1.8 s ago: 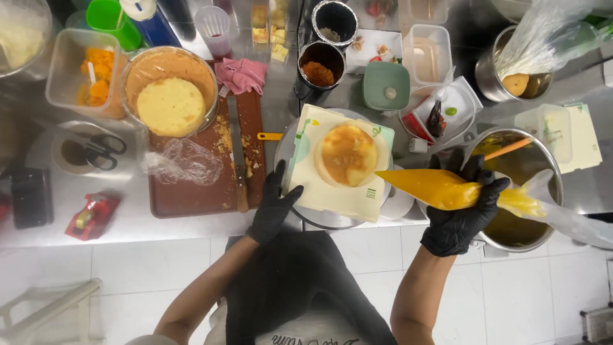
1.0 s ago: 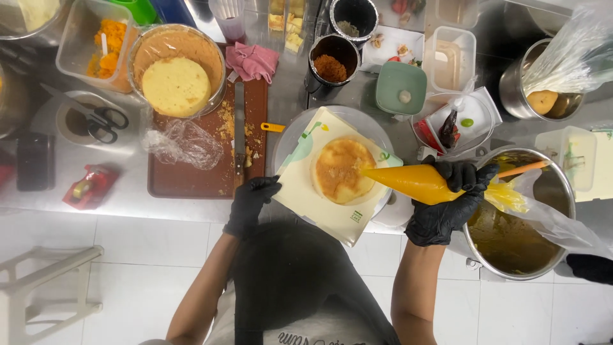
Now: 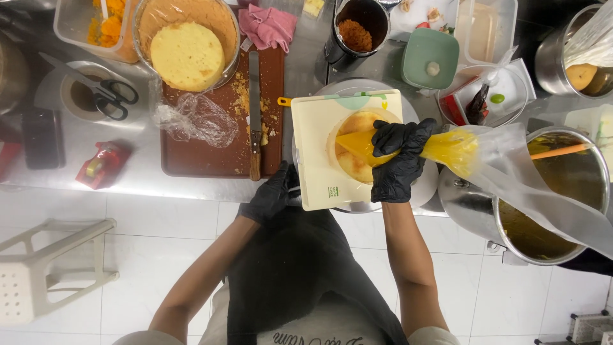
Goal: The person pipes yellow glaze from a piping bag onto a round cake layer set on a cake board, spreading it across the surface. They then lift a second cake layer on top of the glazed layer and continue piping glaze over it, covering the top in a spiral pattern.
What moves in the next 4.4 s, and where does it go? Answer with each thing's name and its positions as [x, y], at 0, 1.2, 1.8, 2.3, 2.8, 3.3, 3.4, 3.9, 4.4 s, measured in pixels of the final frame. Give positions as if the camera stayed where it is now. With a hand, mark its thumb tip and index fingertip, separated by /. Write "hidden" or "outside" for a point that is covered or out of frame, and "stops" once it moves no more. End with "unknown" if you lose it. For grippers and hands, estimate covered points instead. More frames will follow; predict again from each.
piping bag of yellow glaze: [439, 148] [445, 144] [451, 147] [449, 155] [443, 157] [443, 156] [445, 156] [453, 155] [462, 161]
square cake board: [349, 149] [359, 137] [367, 147] [362, 156] [352, 154] [349, 146] [350, 145] [356, 140] [363, 141]
left hand: [287, 169]/[300, 169] [268, 155]/[298, 160] [275, 157]/[301, 164] [271, 151]/[301, 159] [265, 150]/[295, 153] [260, 145]/[297, 149] [272, 157]/[300, 160] [271, 149]/[300, 155] [261, 138]/[296, 145]
right hand: [429, 129]/[395, 146] [437, 124]/[404, 149] [442, 126]/[411, 154] [440, 135]/[409, 164] [429, 141]/[401, 169] [431, 139]/[403, 165] [431, 138]/[403, 163] [442, 138]/[412, 164] [451, 143]/[422, 166]

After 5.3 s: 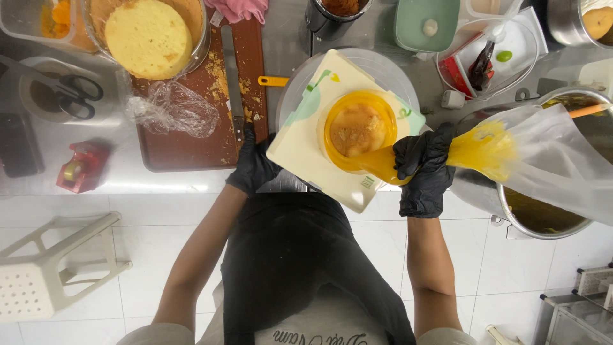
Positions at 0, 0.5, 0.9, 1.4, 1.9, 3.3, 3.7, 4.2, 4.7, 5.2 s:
piping bag of yellow glaze: [466, 150] [473, 143] [481, 139] [494, 140] [488, 134] [489, 95] [537, 106] [497, 121] [470, 145] [476, 132]
square cake board: [346, 129] [343, 119] [354, 115] [364, 124] [354, 137] [364, 116] [364, 123] [362, 132] [356, 133] [347, 131]
browned round cake layer: [360, 129] [358, 123] [365, 120] [373, 125] [364, 135] [375, 120] [375, 125] [370, 129] [368, 132] [360, 130]
left hand: [249, 126]/[285, 130] [253, 125]/[288, 129] [270, 132]/[300, 138] [274, 135]/[301, 141] [275, 136]/[300, 142] [269, 133]/[302, 141] [259, 128]/[296, 137] [287, 142]/[309, 144] [276, 139]/[303, 140] [269, 136]/[298, 137]
right hand: [446, 134]/[420, 160] [457, 124]/[428, 151] [467, 119]/[436, 146] [479, 118]/[448, 145] [474, 112]/[446, 136] [476, 69]/[455, 83] [591, 91]/[553, 99] [478, 116]/[460, 111] [448, 116]/[421, 134] [458, 100]/[430, 117]

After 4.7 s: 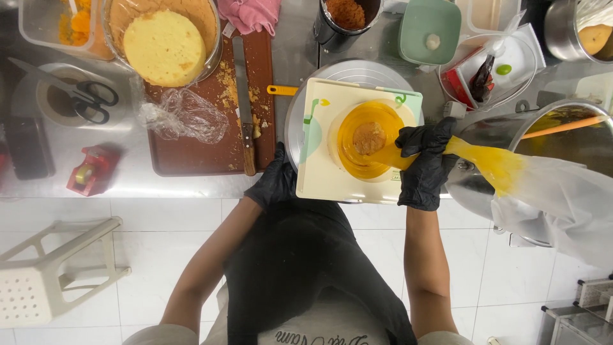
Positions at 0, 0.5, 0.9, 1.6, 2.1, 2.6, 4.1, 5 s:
piping bag of yellow glaze: [469, 153] [475, 141] [460, 125] [446, 142] [453, 122] [457, 129] [482, 125] [494, 160]
square cake board: [358, 141] [347, 138] [344, 139] [339, 126] [341, 123] [342, 123] [345, 133] [345, 133]
browned round cake layer: [370, 139] [358, 137] [353, 136] [350, 129] [354, 128] [354, 126] [360, 147] [360, 147]
round metal turntable: [355, 131] [352, 131] [353, 133] [348, 134] [350, 136] [351, 136] [351, 146] [351, 146]
left hand: [280, 145]/[306, 147] [273, 142]/[301, 144] [260, 136]/[294, 146] [273, 144]/[298, 148] [265, 137]/[295, 147] [268, 140]/[302, 151] [273, 138]/[304, 149] [156, 74]/[155, 72]
right hand: [448, 124]/[422, 142] [457, 110]/[430, 126] [438, 92]/[413, 105] [421, 113]/[398, 132] [433, 91]/[406, 107] [435, 99]/[409, 115] [461, 92]/[441, 108] [524, 123]/[484, 153]

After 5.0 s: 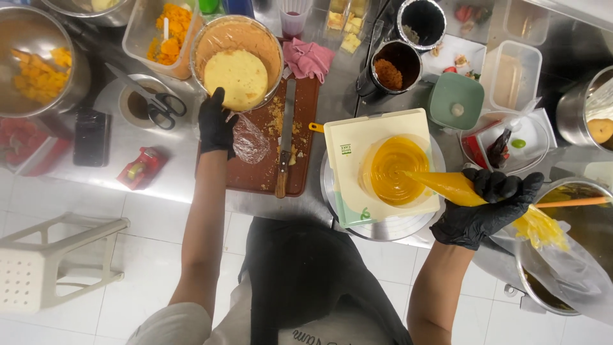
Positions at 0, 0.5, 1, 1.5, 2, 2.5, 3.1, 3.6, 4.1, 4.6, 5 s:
piping bag of yellow glaze: [512, 213] [526, 243] [563, 235] [543, 275] [592, 268] [518, 210] [492, 204] [488, 206] [483, 215] [518, 241] [528, 252]
pale yellow round cake layer: [236, 79] [245, 69] [353, 105] [398, 148] [411, 158] [409, 176] [400, 170] [401, 170] [397, 166] [391, 169] [391, 169]
left hand: [221, 91]/[218, 89] [240, 57]/[237, 56] [335, 120]/[334, 96] [381, 166]/[377, 136] [390, 178]/[393, 141] [391, 189]/[418, 180] [390, 189]/[422, 176] [393, 208]/[421, 173] [392, 211]/[418, 180] [389, 198]/[414, 180] [388, 198]/[410, 179]
right hand: [541, 184]/[503, 205] [559, 210]/[522, 221] [587, 212]/[524, 230] [555, 254]/[487, 239] [606, 261]/[555, 242] [494, 199]/[456, 189] [462, 199]/[439, 182] [456, 204]/[440, 181] [452, 211]/[430, 190] [493, 225]/[455, 206] [508, 240]/[462, 236]

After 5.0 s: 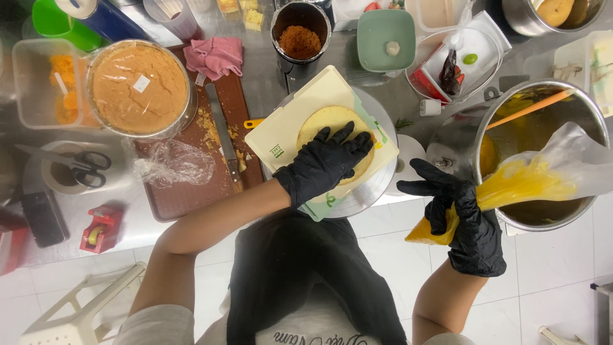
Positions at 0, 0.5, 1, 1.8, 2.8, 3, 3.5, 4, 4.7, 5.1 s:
piping bag of yellow glaze: [492, 192] [495, 193] [498, 196] [487, 191] [482, 195] [494, 195] [487, 191] [492, 192] [518, 182] [515, 179]
left hand: [352, 171]/[368, 143] [361, 154]/[371, 139] [370, 147]/[367, 138] [314, 162]/[311, 155] [309, 144]/[304, 137] [243, 138]/[241, 132] [319, 163]/[315, 158] [308, 150]/[299, 144] [357, 163]/[360, 124] [358, 168]/[360, 122]
right hand: [467, 187]/[426, 193] [467, 188]/[421, 181] [471, 191]/[424, 186] [461, 191]/[414, 182] [453, 197]/[413, 191] [467, 194]/[423, 186] [462, 191]/[419, 188] [471, 192]/[422, 191] [510, 177]/[446, 173] [503, 175]/[443, 171]

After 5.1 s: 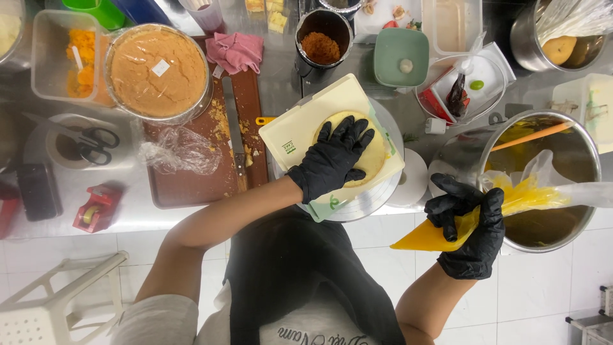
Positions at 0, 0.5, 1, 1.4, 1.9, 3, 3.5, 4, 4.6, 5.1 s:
piping bag of yellow glaze: [512, 198] [519, 194] [465, 179] [425, 158] [418, 170] [427, 192] [422, 189] [420, 180] [427, 172] [438, 177]
square cake board: [331, 147] [331, 147] [331, 147] [339, 153] [351, 149] [356, 163] [346, 161] [340, 157] [341, 149] [354, 148]
pale yellow round cake layer: [349, 148] [349, 148] [349, 148] [359, 153] [368, 153] [372, 160] [364, 159] [360, 156] [363, 153] [372, 153]
left hand: [363, 176]/[369, 132] [368, 174]/[370, 127] [271, 164]/[257, 148] [277, 169]/[294, 171] [266, 168]/[296, 175] [269, 165]/[300, 174] [268, 165]/[300, 171] [271, 165]/[301, 173] [258, 156]/[292, 164] [262, 155]/[295, 166]
right hand: [501, 193]/[445, 186] [512, 188]/[456, 182] [462, 151]/[437, 154] [416, 130]/[394, 141] [409, 142]/[383, 156] [422, 165]/[388, 185] [411, 164]/[385, 181] [407, 155]/[383, 177] [415, 148]/[390, 167] [429, 149]/[401, 173]

